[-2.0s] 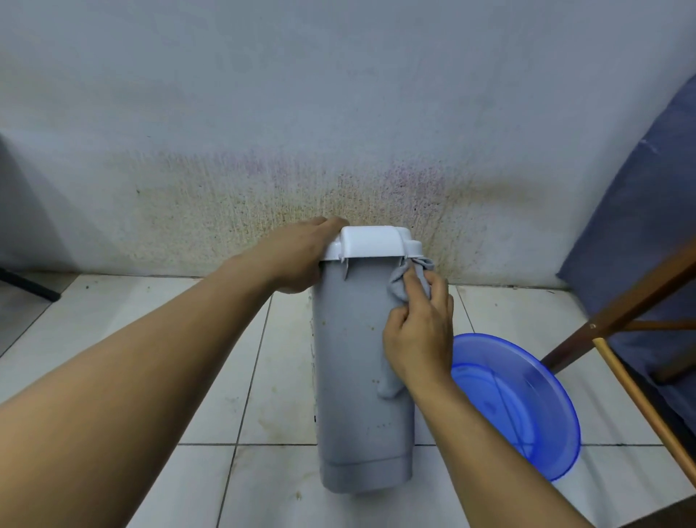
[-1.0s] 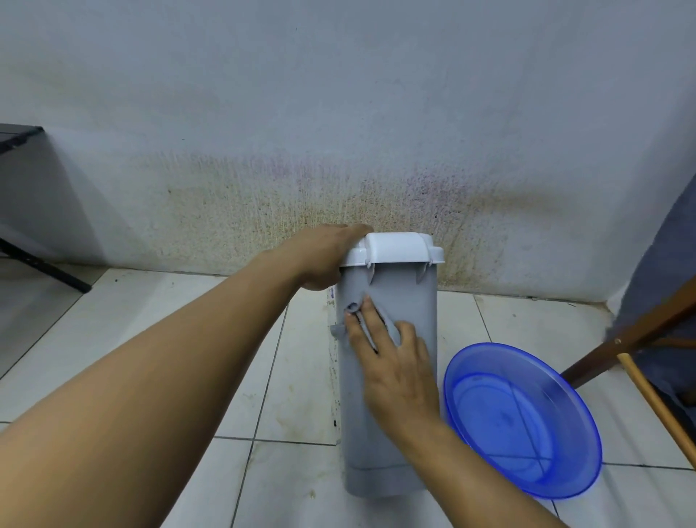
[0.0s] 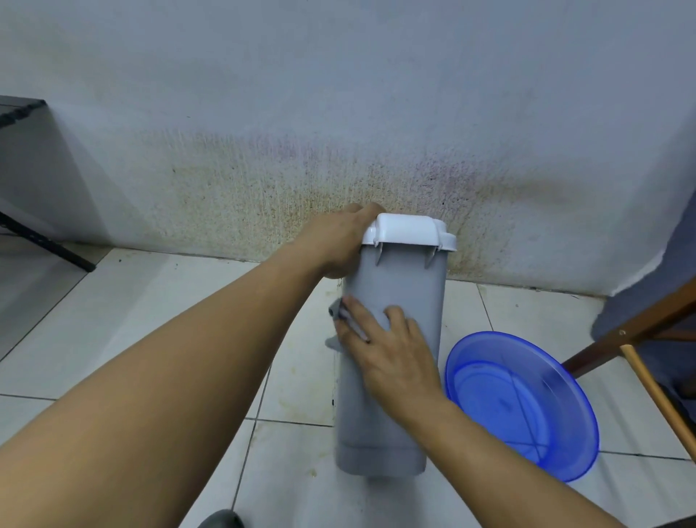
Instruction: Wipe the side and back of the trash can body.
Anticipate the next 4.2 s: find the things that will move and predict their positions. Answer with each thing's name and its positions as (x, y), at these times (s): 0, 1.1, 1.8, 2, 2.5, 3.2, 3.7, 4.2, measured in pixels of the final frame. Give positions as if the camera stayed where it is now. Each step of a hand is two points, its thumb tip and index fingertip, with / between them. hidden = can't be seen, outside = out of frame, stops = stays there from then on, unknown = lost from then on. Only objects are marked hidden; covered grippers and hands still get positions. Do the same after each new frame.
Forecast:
gray pedal trash can with white lid: (391, 343) (392, 336) (393, 341) (396, 333) (397, 323) (391, 332) (393, 330) (397, 335)
gray cleaning cloth: (346, 324) (343, 343) (361, 435) (395, 440) (373, 451) (422, 409) (423, 274) (399, 279)
right hand: (369, 346)/(344, 317) (354, 380)/(342, 352) (400, 448)/(365, 439) (407, 441)/(405, 456) (384, 457)/(370, 457) (432, 422)/(414, 401) (448, 293)/(420, 265) (431, 308)/(408, 269)

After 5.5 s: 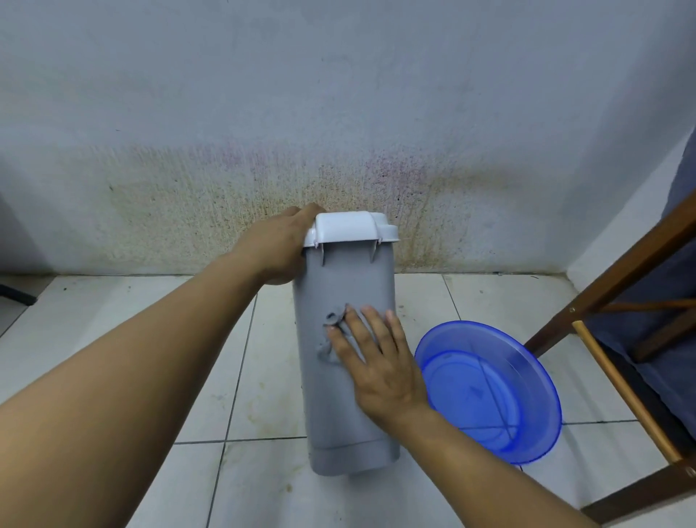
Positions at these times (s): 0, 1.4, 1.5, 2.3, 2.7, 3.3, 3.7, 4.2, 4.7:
gray pedal trash can with white lid: (348, 343) (347, 331) (347, 331) (349, 340) (349, 341) (356, 341) (354, 341) (360, 357) (318, 363)
gray cleaning cloth: (336, 335) (289, 296) (286, 344) (356, 331) (342, 291) (385, 287) (387, 415) (390, 414) (396, 405)
left hand: (296, 253)/(322, 217) (293, 248)/(319, 209) (292, 246)/(318, 210) (295, 249)/(325, 214) (294, 252)/(322, 217) (297, 256)/(323, 219) (296, 255)/(321, 219) (318, 290)/(336, 244) (356, 378)/(360, 329)
right hand: (368, 359)/(339, 323) (314, 312)/(292, 293) (307, 356)/(293, 336) (378, 351)/(359, 316) (342, 283)/(340, 244) (386, 274)/(400, 250) (410, 372)/(422, 354) (438, 393)/(432, 393) (405, 361)/(401, 342)

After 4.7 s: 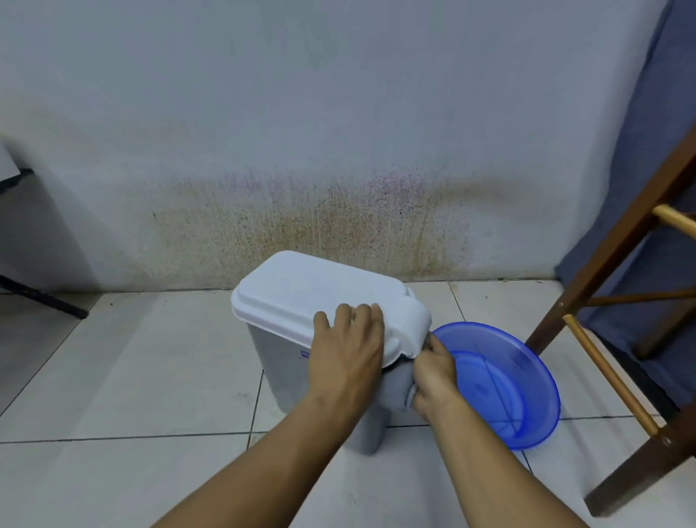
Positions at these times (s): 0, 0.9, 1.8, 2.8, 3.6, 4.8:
gray pedal trash can with white lid: (328, 348) (340, 343) (346, 348) (340, 333) (344, 331) (346, 332)
gray cleaning cloth: (397, 386) (408, 383) (430, 357) (395, 315) (377, 296) (296, 375)
left hand: (360, 358)/(362, 317) (281, 306)/(265, 287) (257, 353)/(294, 303) (266, 288)/(293, 252) (274, 287)/(300, 251) (271, 289)/(299, 254)
right hand: (404, 348)/(400, 332) (422, 304)/(420, 326) (433, 286)/(435, 317) (398, 312)/(412, 289) (374, 302)/(376, 281) (305, 404)/(288, 374)

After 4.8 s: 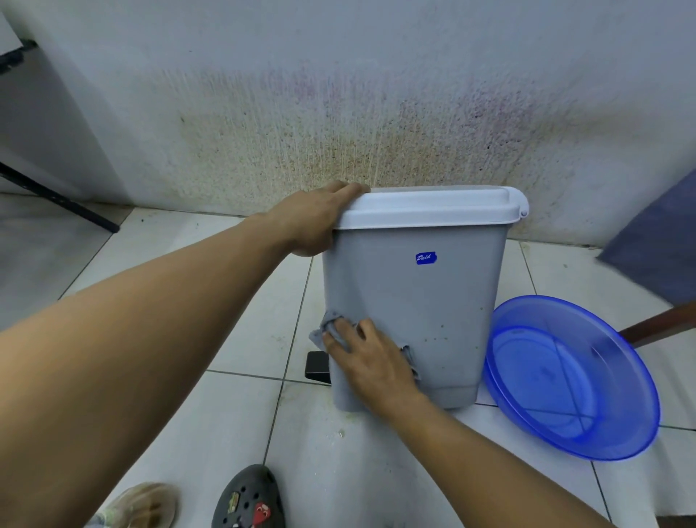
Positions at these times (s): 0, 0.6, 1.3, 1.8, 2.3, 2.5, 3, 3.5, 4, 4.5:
gray cleaning cloth: (343, 337) (389, 395) (440, 393) (456, 358) (454, 247) (453, 249) (417, 369) (421, 257) (386, 380) (471, 273)
right hand: (351, 371)/(334, 336) (370, 411)/(362, 411) (468, 416)/(443, 405) (485, 386)/(467, 372) (489, 253)/(475, 227) (485, 263)/(472, 236) (455, 392)/(423, 366) (446, 271)/(431, 247) (410, 393)/(385, 373) (489, 267)/(501, 238)

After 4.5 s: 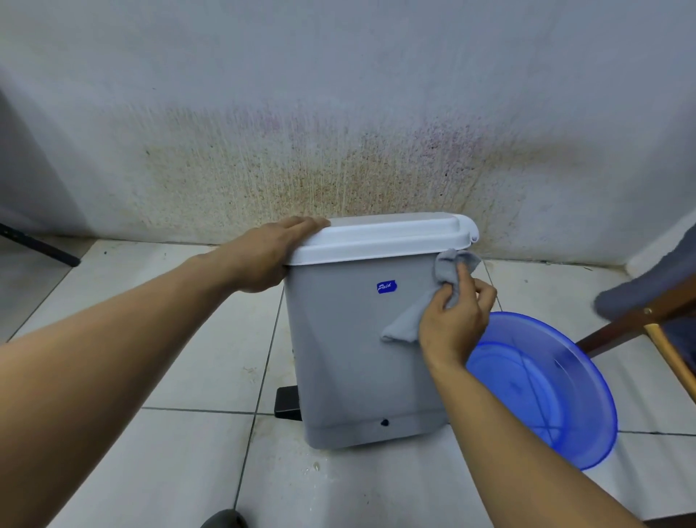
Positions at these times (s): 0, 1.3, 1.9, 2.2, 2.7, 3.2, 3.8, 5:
gray cleaning cloth: (433, 296) (308, 433) (437, 419) (357, 402) (419, 378) (415, 375) (319, 349) (424, 344)
right hand: (449, 289)/(458, 262) (343, 462)/(321, 440) (450, 431)/(440, 408) (362, 416)/(352, 398) (430, 376)/(433, 356) (426, 375)/(430, 353) (333, 361)/(322, 344) (457, 341)/(472, 319)

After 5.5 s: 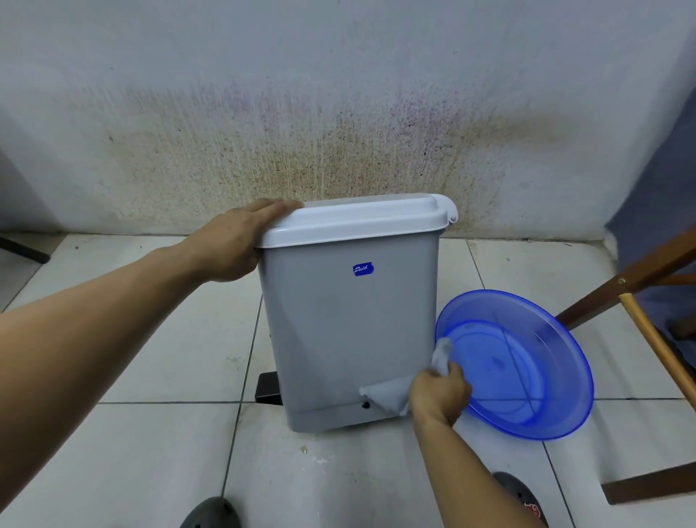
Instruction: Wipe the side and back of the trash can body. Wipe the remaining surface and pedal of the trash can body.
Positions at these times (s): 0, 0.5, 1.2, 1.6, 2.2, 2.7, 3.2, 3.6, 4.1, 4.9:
gray pedal trash can with white lid: (351, 310) (357, 311) (357, 309) (357, 309) (354, 308) (357, 319) (364, 353) (358, 351) (364, 346) (360, 351)
gray cleaning cloth: (408, 384) (281, 278) (292, 419) (385, 416) (387, 408) (398, 415) (380, 351) (417, 379) (412, 387) (446, 368)
left hand: (255, 246)/(296, 201) (269, 250)/(301, 201) (258, 242)/(299, 197) (256, 242)/(298, 199) (254, 242)/(296, 199) (253, 263)/(299, 219) (268, 346)/(310, 282) (364, 417)/(389, 353) (285, 320)/(293, 292) (251, 378)/(332, 319)
right hand: (434, 375)/(436, 368) (307, 303)/(286, 277) (307, 433)/(302, 426) (403, 424)/(399, 426) (415, 427)/(394, 413) (422, 399)/(409, 391) (416, 333)/(426, 306) (428, 357)/(422, 334) (426, 356)/(413, 334) (448, 296)/(423, 303)

